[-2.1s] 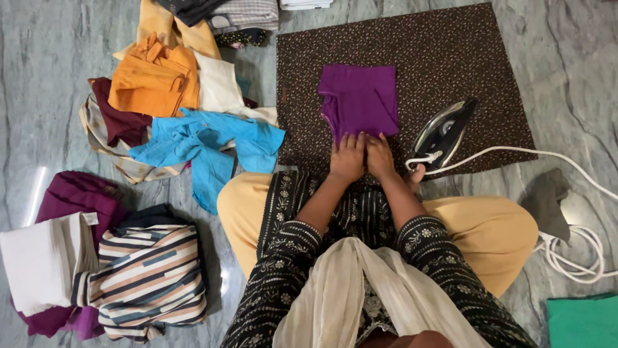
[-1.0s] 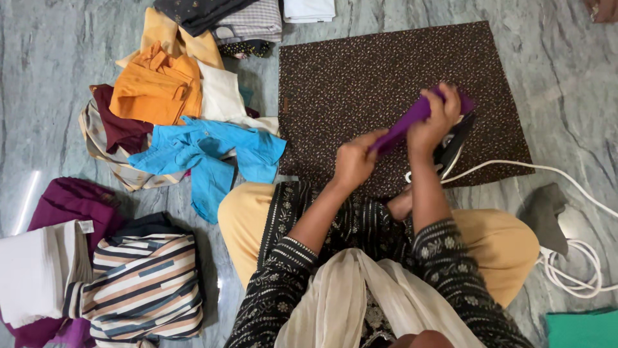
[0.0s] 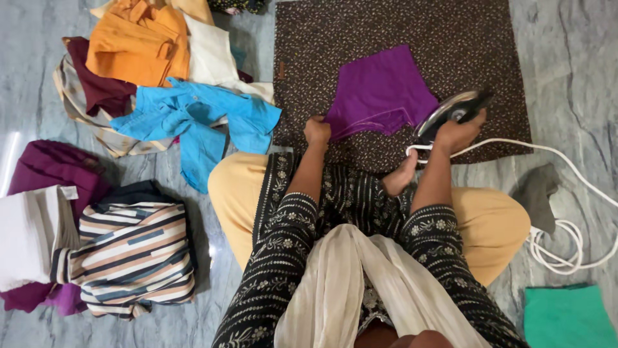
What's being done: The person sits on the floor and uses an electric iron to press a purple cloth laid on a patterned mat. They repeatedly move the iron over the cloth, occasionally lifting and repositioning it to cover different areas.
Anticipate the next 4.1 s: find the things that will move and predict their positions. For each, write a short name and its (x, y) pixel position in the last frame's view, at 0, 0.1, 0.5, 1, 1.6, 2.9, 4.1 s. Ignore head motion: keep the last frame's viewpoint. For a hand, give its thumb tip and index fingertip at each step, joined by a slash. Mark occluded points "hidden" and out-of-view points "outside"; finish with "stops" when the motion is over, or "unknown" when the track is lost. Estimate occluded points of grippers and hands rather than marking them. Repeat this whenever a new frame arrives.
purple cloth: (380, 94) (380, 93) (382, 92) (385, 96) (387, 100) (390, 97) (393, 99)
black and silver electric iron: (453, 116) (453, 106) (364, 95) (369, 93) (405, 105) (403, 100) (376, 104)
left hand: (325, 124)/(321, 116) (325, 125)/(322, 117) (321, 123)/(320, 120) (324, 128)/(320, 125) (327, 131)/(323, 129) (359, 140)/(351, 137) (346, 134)/(344, 134)
right hand: (456, 114)/(482, 105) (453, 113)/(480, 98) (375, 112)/(382, 87) (377, 105)/(381, 78) (407, 120)/(415, 89) (406, 109)/(409, 82) (379, 111)/(388, 77)

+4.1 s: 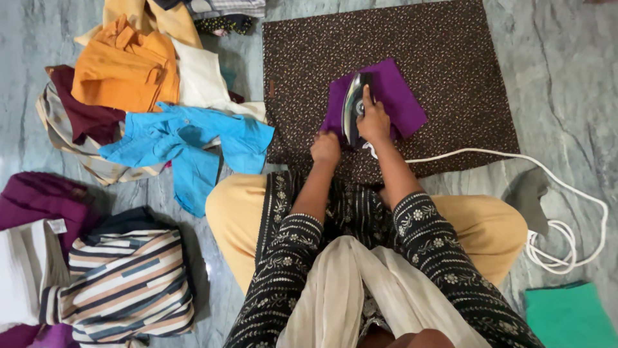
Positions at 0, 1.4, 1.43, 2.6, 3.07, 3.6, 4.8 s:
purple cloth: (375, 104) (372, 102) (373, 101) (367, 95) (372, 96) (380, 90) (374, 96)
black and silver electric iron: (357, 110) (343, 104) (343, 104) (375, 97) (374, 111) (368, 92) (409, 101)
left hand: (332, 141)/(330, 141) (323, 132)/(319, 132) (322, 132)/(318, 132) (309, 126)/(312, 128) (321, 118)/(320, 119) (347, 131)/(338, 133) (351, 139)/(338, 138)
right hand: (362, 116)/(367, 84) (345, 113)/(355, 77) (344, 115)/(354, 79) (379, 98)/(399, 73) (375, 118)/(390, 85) (374, 104)/(375, 71) (422, 113)/(418, 83)

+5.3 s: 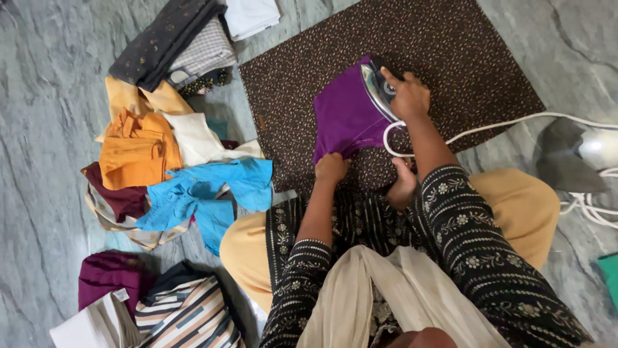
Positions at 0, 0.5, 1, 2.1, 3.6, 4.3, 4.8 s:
black and silver electric iron: (381, 91) (380, 109) (361, 116) (359, 117) (336, 136) (331, 111) (332, 134)
left hand: (350, 159)/(337, 161) (349, 163)/(336, 160) (349, 165)/(338, 162) (345, 162)/(334, 160) (332, 153)/(332, 151) (332, 152)/(331, 150) (328, 142)/(324, 141)
right hand: (402, 96)/(383, 69) (401, 113)/(380, 90) (370, 114)/(357, 95) (370, 117)/(354, 98) (341, 142)/(334, 110) (338, 112)/(333, 78) (336, 139)/(336, 105)

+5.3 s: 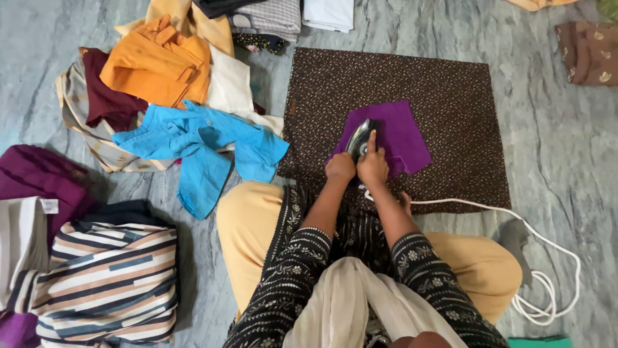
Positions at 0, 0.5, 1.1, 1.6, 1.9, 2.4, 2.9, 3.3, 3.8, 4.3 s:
black and silver electric iron: (360, 150) (369, 132) (367, 155) (384, 137) (387, 137) (383, 157) (394, 138) (394, 141) (392, 156) (402, 139)
left hand: (349, 160)/(345, 161) (349, 161)/(346, 161) (350, 165)/(348, 164) (353, 167)/(348, 166) (358, 168)/(348, 166) (357, 172)/(350, 168) (355, 173)/(349, 170) stops
right hand: (364, 157)/(376, 130) (374, 136)/(386, 109) (369, 162)/(385, 137) (388, 140)/(406, 116) (390, 141)/(409, 117) (385, 163)/(405, 139) (395, 142)/(416, 119) (395, 148)/(414, 123) (391, 163)/(412, 139) (402, 146)/(421, 121)

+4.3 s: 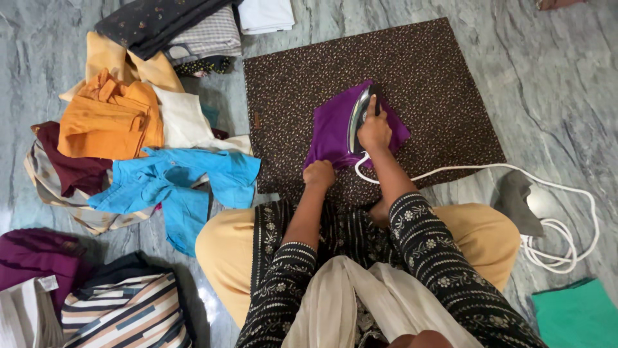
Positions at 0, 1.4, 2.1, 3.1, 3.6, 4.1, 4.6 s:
black and silver electric iron: (363, 119) (378, 134) (353, 121) (335, 131) (339, 124) (337, 145) (335, 138)
left hand: (331, 169)/(325, 167) (339, 168)/(325, 166) (335, 165)/(322, 163) (323, 158)/(320, 158) (321, 154)/(318, 155) (328, 151)/(318, 148) (322, 150)/(318, 151)
right hand: (365, 125)/(376, 94) (381, 140)/(387, 110) (358, 125)/(360, 95) (337, 136)/(342, 106) (341, 127)/(348, 97) (332, 157)/(345, 121) (333, 145)/(343, 114)

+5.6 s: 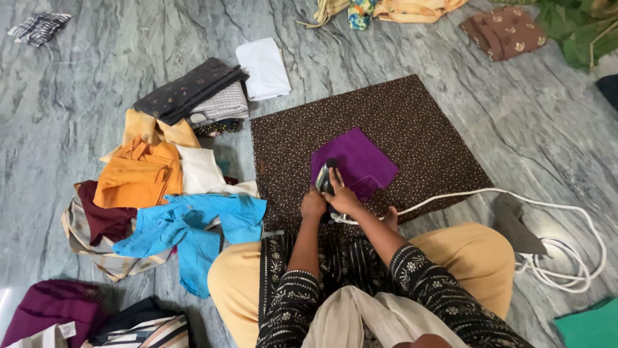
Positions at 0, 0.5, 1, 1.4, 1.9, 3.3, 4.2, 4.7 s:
black and silver electric iron: (327, 187) (329, 179) (331, 166) (331, 191) (325, 189) (328, 182) (326, 193) (324, 174)
left hand: (322, 194)/(314, 191) (319, 198)/(315, 196) (318, 199)/(314, 197) (317, 195)/(310, 196) (311, 197)/(305, 198) (306, 197)/(303, 201) stops
right hand: (323, 196)/(333, 166) (325, 182)/(334, 156) (330, 167)/(339, 141) (329, 195)/(338, 166) (324, 191)/(333, 164) (325, 179)/(335, 155) (323, 195)/(335, 169) (324, 173)/(333, 149)

